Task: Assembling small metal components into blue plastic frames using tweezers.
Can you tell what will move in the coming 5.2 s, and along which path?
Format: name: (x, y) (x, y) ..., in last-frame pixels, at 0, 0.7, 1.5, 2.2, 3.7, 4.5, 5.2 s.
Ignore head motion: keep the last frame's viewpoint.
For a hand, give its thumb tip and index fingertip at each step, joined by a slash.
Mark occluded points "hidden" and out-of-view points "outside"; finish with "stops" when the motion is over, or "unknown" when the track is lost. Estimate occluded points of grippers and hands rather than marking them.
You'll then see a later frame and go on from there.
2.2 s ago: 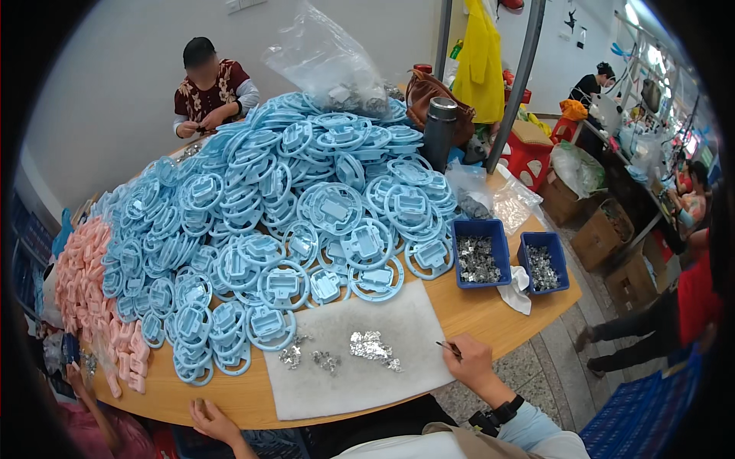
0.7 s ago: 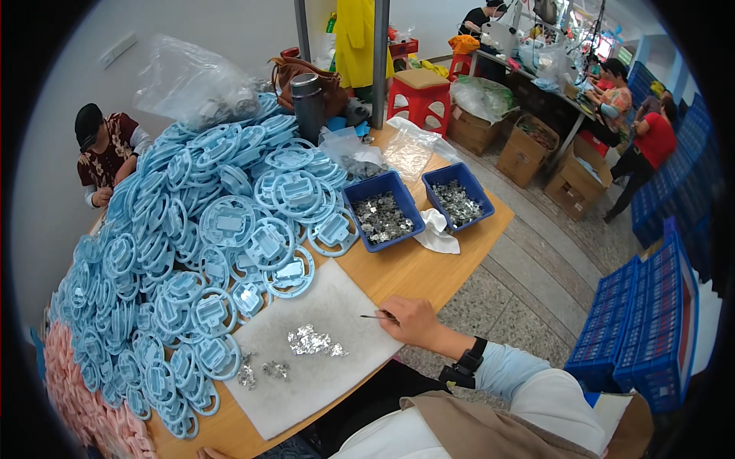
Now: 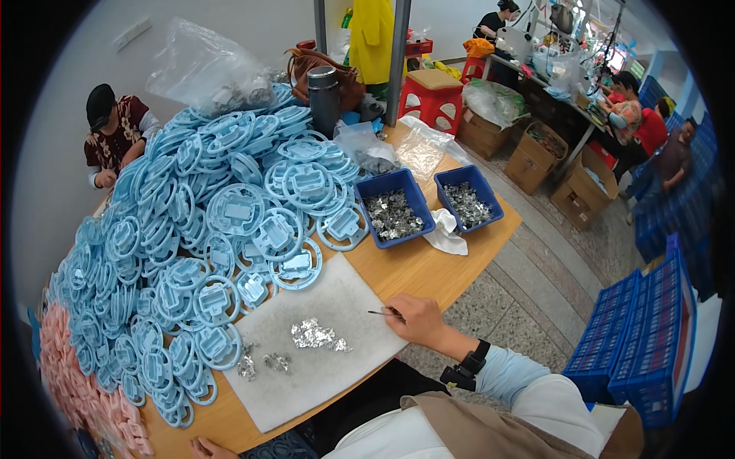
thin metal tool with dark handle: (389, 313) (389, 313) (391, 311) (412, 220) hidden hidden hidden
small clear bag of metal parts: (370, 151) (370, 151) (370, 151) (370, 151) (381, 125) (381, 114) (379, 123)
right hand: (388, 313)/(394, 311) (388, 313)/(394, 312) (389, 312)/(396, 311) (397, 220)/(402, 208) (399, 108)/(392, 112) (395, 105)/(390, 108) (394, 129)/(391, 129)

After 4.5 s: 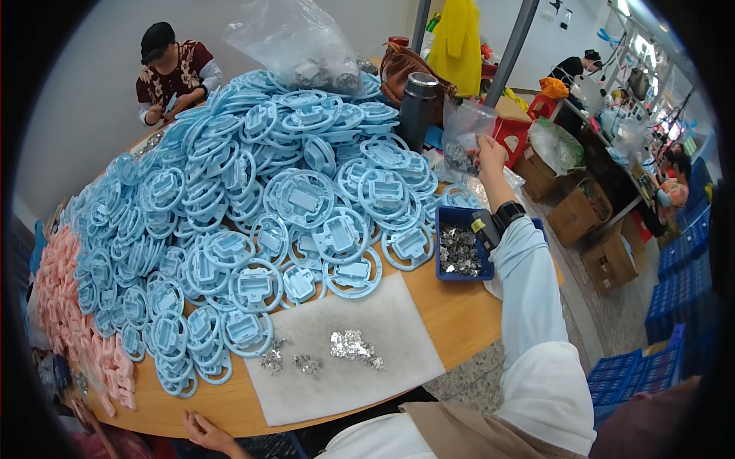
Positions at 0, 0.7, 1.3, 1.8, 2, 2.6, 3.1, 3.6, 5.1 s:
small clear bag of metal parts: (465, 140) (460, 147) (445, 165) stops
smaller blue bin of metal parts: (534, 242) (534, 242) (534, 242) (534, 242) (534, 242) (526, 249) (518, 252) stops
left hand: (195, 418)/(189, 415) (192, 420)/(187, 417) (191, 416)/(187, 414) (192, 415)/(188, 413) (192, 414)/(188, 412) (189, 411)/(185, 408) (189, 409)/(186, 407) (191, 408)/(187, 405) (215, 382)/(208, 375)
right hand: (477, 133)/(471, 134) (468, 155)/(465, 153) (477, 174)/(475, 165) (462, 180)/(462, 176) (477, 174)/(476, 169) (549, 232)/(549, 228) (583, 217)/(586, 208) (523, 258)/(528, 246) (463, 228)/(456, 227)

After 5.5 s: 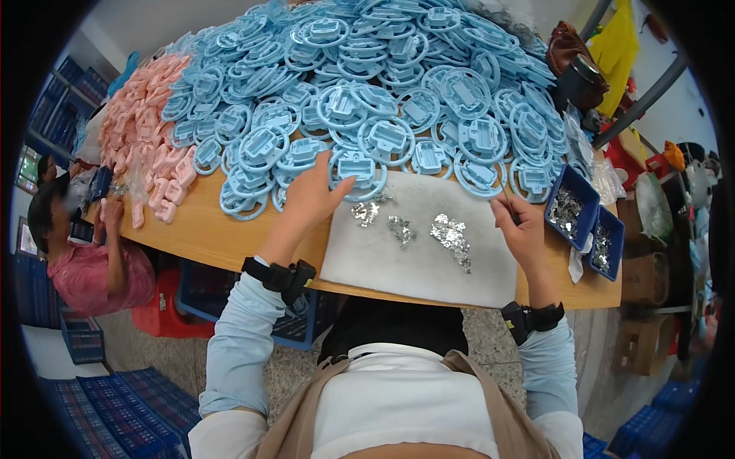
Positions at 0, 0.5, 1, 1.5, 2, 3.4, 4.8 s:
thin metal tool with dark handle: (506, 203) (514, 222) (506, 257) (512, 263) (515, 263) (510, 260) (446, 223)
round light blue plastic frame: (357, 172) (364, 161) (337, 169) (314, 178) (320, 207) (325, 205) (391, 227)
left hand: (348, 182)/(324, 152) (332, 158)/(332, 157) (316, 158)/(316, 148) (291, 170)/(301, 159) (297, 190)/(304, 186) (302, 185)/(314, 182) (375, 195)/(382, 201)
right hand: (495, 205)/(493, 205) (500, 220)/(499, 216) (506, 265)/(507, 262) (509, 267)/(511, 262) (511, 263)/(512, 261) (507, 264)/(510, 261) (432, 236)/(431, 224)

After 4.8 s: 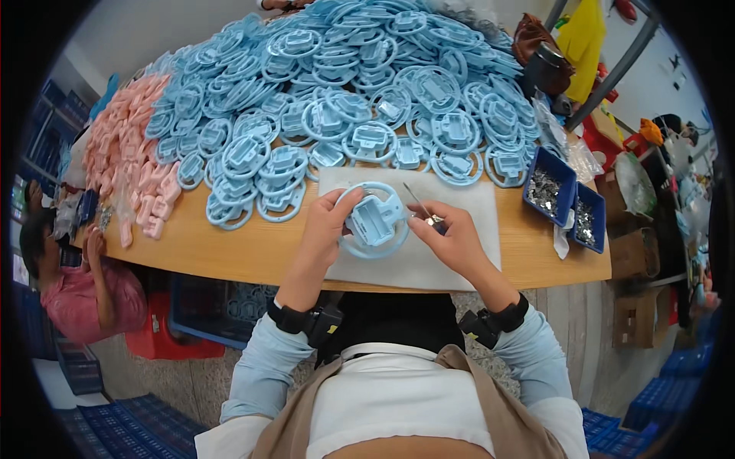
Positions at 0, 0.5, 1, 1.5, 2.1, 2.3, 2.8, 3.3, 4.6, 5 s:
thin metal tool with dark handle: (425, 210) (422, 214) (419, 209) (381, 193) (356, 196) (339, 202) (359, 220) (377, 218) (379, 222) (361, 224)
round light blue plastic frame: (372, 220) (361, 222) (299, 241) (306, 252) (304, 255) (304, 256) (303, 253) (307, 255) (318, 256) (321, 259)
left hand: (354, 191)/(361, 197) (357, 216)/(358, 201) (285, 230)/(291, 222) (296, 241)/(299, 236) (297, 245)/(302, 238) (296, 246)/(301, 238) (298, 242)/(304, 235) (301, 240)/(308, 235) (314, 236)/(311, 229) (335, 244)/(329, 231)
right hand: (413, 224)/(411, 214) (406, 211)/(401, 217) (413, 219)/(413, 213) (384, 203)/(384, 196) (353, 204)/(348, 195) (346, 207)/(343, 201) (358, 227)/(363, 227) (374, 225)/(373, 218) (380, 229)/(377, 222) (376, 232)/(374, 227)

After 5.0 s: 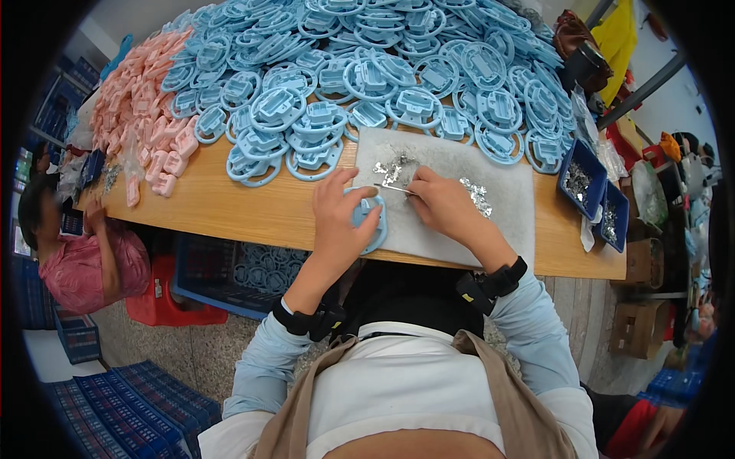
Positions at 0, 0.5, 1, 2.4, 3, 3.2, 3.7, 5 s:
thin metal tool with dark handle: (401, 190) (426, 189) (409, 176) (366, 191) hidden hidden hidden (435, 219)
round light blue plastic frame: (364, 223) (360, 221) (360, 221) (355, 223) (376, 219) (384, 217) (383, 217) (391, 238)
small silver metal contact: (409, 197) (401, 198) (388, 195) (360, 200) hidden hidden hidden hidden
left hand: (375, 208)/(370, 193) (397, 205)/(393, 199) (384, 202)/(382, 201) (359, 245)/(353, 203) (387, 237)/(370, 193) (393, 233)/(376, 194) (390, 229)/(374, 194) (383, 233)/(384, 220)
right hand: (416, 201)/(414, 195) (410, 201)/(409, 197) (397, 198)/(397, 199) (366, 204)/(369, 206) (409, 220)/(395, 194) (410, 240)/(394, 214) (399, 240)/(389, 211) (416, 236)/(414, 207)

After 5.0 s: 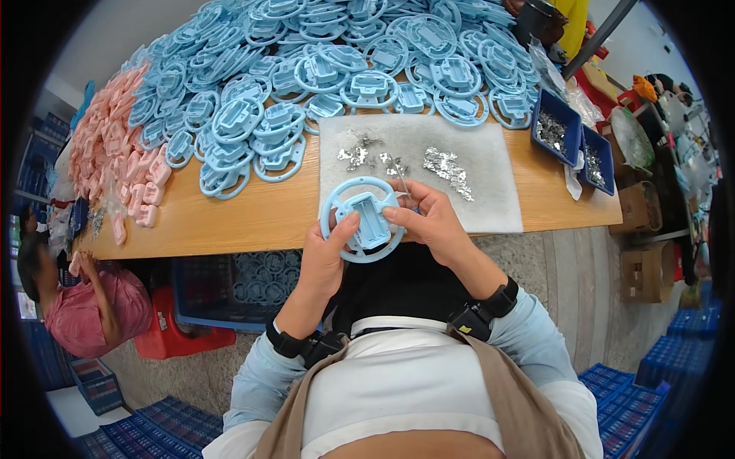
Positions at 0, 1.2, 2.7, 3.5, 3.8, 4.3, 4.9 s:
thin metal tool with dark handle: (405, 192) (459, 182) (445, 160) (362, 185) (357, 210) hidden hidden
round light blue plastic frame: (363, 219) (365, 236) (362, 211) (374, 212) (369, 213) (363, 206) (361, 205)
left hand: (354, 216)/(356, 204) (347, 224)/(352, 216) (349, 206)/(353, 195) (363, 203)/(369, 193) (359, 201)/(364, 193) (349, 195)/(353, 185) (348, 193)/(354, 184)
right hand: (388, 212)/(384, 185) (457, 187)/(454, 178) (437, 173)/(439, 168) (379, 196)/(377, 186) (378, 212)/(374, 197) (391, 217)/(371, 193) (394, 218)/(378, 186)

